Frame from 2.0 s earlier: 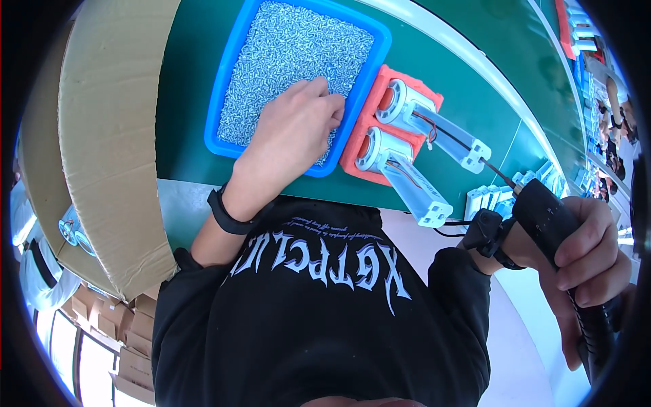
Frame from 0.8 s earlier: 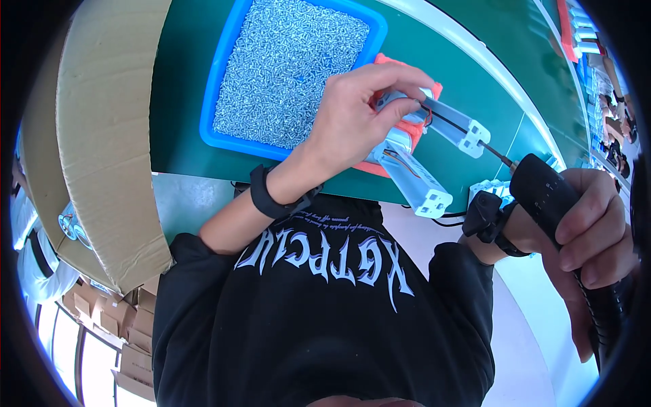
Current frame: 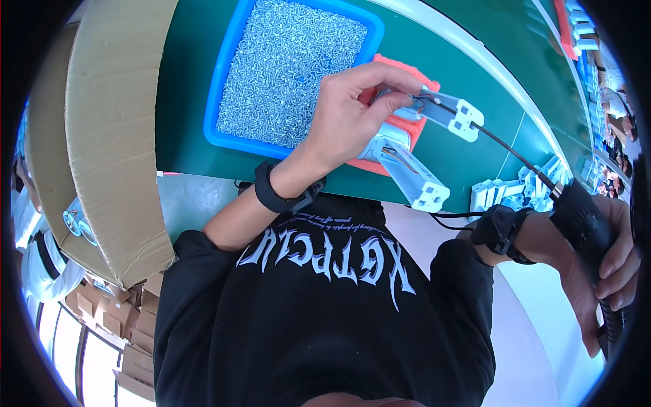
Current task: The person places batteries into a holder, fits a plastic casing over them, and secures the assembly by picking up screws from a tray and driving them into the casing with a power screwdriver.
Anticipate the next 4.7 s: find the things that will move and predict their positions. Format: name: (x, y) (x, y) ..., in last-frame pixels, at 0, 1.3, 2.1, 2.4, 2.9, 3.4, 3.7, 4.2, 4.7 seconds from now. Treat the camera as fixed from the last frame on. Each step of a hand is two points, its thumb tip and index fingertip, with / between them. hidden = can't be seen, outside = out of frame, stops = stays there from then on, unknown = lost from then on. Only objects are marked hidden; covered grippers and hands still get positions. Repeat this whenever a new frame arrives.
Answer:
black power screwdriver: (587, 230) (564, 207) (559, 200) (556, 199) (564, 186) (585, 206) (583, 214) (554, 215) (544, 215)
assembled light blue cylinder and casing: (437, 108) (437, 108) (437, 108) (437, 108) (437, 108) (437, 108) (437, 108) (424, 117) (425, 119)
small silver screw: (419, 98) hidden (405, 98) (407, 99) (407, 98) (420, 108) (423, 113) hidden hidden
left hand: (409, 104)/(420, 91) (383, 89)/(391, 77) (395, 97)/(408, 88) (397, 100)/(410, 89) (397, 99)/(408, 87) (404, 106)/(418, 100) (411, 114)/(424, 102) (395, 120)/(415, 93) (395, 121)/(415, 96)

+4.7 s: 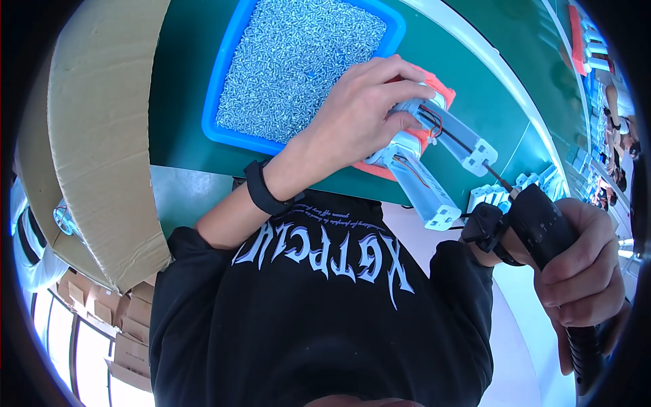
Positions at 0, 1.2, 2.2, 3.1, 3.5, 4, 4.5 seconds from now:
black power screwdriver: (546, 234) (455, 109) (434, 111) (474, 104) (490, 102) stops
assembled light blue cylinder and casing: (439, 124) (534, 8) hidden hidden hidden hidden hidden
assembled light blue cylinder and casing: (413, 178) (510, 70) hidden hidden hidden hidden hidden
left hand: (405, 121)/(430, 98) (491, 99)/(493, 37) unknown
right hand: (531, 317)/(568, 318) (426, 101)/(436, 89) (410, 120)/(422, 104) (349, 296)/(325, 278) (124, 228)/(84, 240) (132, 199)/(88, 204) (127, 206)/(87, 211)

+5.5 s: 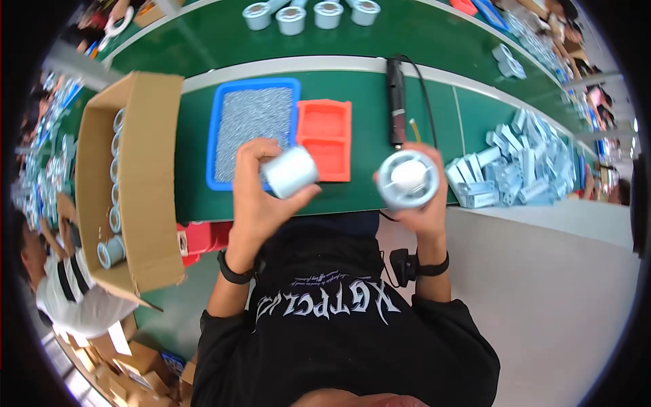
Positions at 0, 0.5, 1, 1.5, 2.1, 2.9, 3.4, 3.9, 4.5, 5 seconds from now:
light blue cylinder with wires: (290, 171) (316, 143) (332, 153) (329, 156) (330, 152) (322, 152) (327, 152) (327, 149) (323, 139) (323, 139)
light blue cylinder with wires: (408, 179) (359, 111) (330, 117) (330, 118) (328, 120) stops
long light blue plastic casing: hidden hidden hidden hidden hidden hidden (463, 167) (451, 134) (373, 131) (367, 112)
left hand: (310, 187)/(292, 148) (326, 156)/(323, 122) (341, 168)/(336, 144) (323, 171)/(323, 142) (327, 179)/(326, 146) (310, 177)/(311, 151) (314, 177)/(311, 151) (319, 175)/(318, 152) (330, 162)/(337, 154) (334, 151)/(341, 140)
right hand: (389, 218)/(402, 147) (363, 129)/(368, 87) (338, 139)/(326, 109) (342, 141)/(331, 109) (341, 142)/(330, 111) (378, 136)/(378, 107) (459, 193)/(468, 164) (450, 133)/(461, 109) (375, 164)/(375, 132) (391, 143)/(393, 122)

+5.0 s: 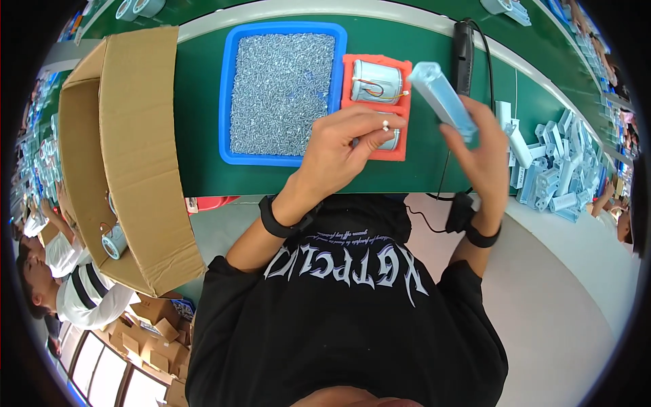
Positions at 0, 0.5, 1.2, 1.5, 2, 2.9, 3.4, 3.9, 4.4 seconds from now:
light blue cylinder with wires: (384, 138) (384, 138) (360, 134) (360, 135) (357, 136) (370, 132) stops
long light blue plastic casing: (444, 100) (452, 156) (394, 119) (382, 132) (367, 131) (403, 148) (397, 139) stops
long light blue plastic casing: hidden hidden hidden hidden hidden (526, 150) (513, 144) (513, 119) (442, 75)
left hand: (387, 130)/(397, 119) (390, 138)/(402, 127) (371, 148)/(374, 110) (372, 153)/(372, 112) (375, 155)/(368, 116) (359, 152)/(366, 117) (371, 94)/(392, 73) (376, 110)/(400, 92) (375, 97)/(383, 62)
right hand: (449, 126)/(457, 103) (484, 194)/(516, 126) (385, 143)/(397, 105) (381, 146)/(384, 114) (384, 145)/(380, 114) (400, 147)/(397, 118) (515, 160)/(527, 145) (511, 115)/(493, 94) (439, 81)/(428, 59)

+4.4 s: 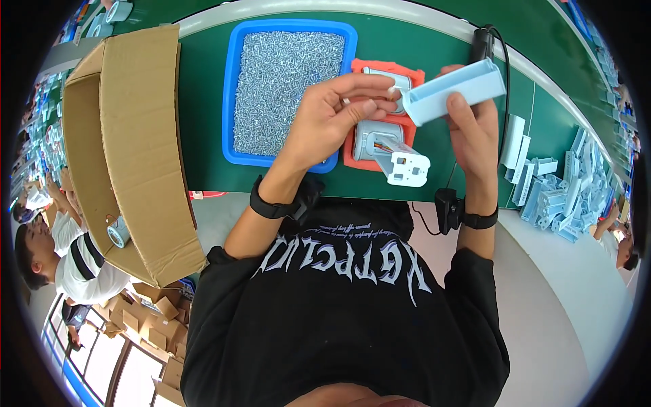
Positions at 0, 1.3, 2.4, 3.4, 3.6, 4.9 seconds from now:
black power screwdriver: (481, 49) (481, 49) (481, 49) (481, 49) (481, 49) (480, 78)
long light blue plastic casing: (454, 92) (457, 123) (406, 113) (404, 78) (410, 75) (412, 92)
left hand: (382, 107)/(393, 70) (394, 112)/(398, 97) (374, 104)/(384, 70) (386, 103)/(384, 66) (386, 103)/(384, 67) (316, 123)/(315, 118)
right hand: (450, 96)/(442, 69) (425, 135)/(461, 85) (407, 126)/(397, 91) (400, 101)/(401, 70) (399, 102)/(398, 67) (472, 82)/(496, 75)

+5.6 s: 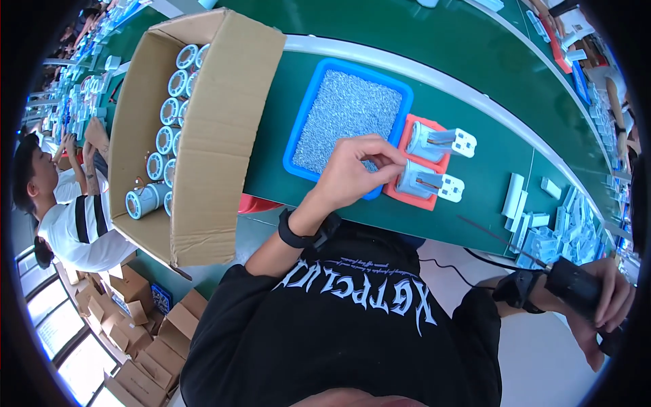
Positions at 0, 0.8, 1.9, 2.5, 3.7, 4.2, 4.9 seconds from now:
black power screwdriver: (580, 290) (562, 240) hidden hidden (531, 225) (570, 243) (527, 223)
left hand: (396, 166)/(402, 162) (422, 185)/(430, 179) (400, 179)/(400, 162) (368, 163)/(372, 162) (418, 179)/(424, 176) (416, 184)/(424, 181) (370, 170)/(374, 164)

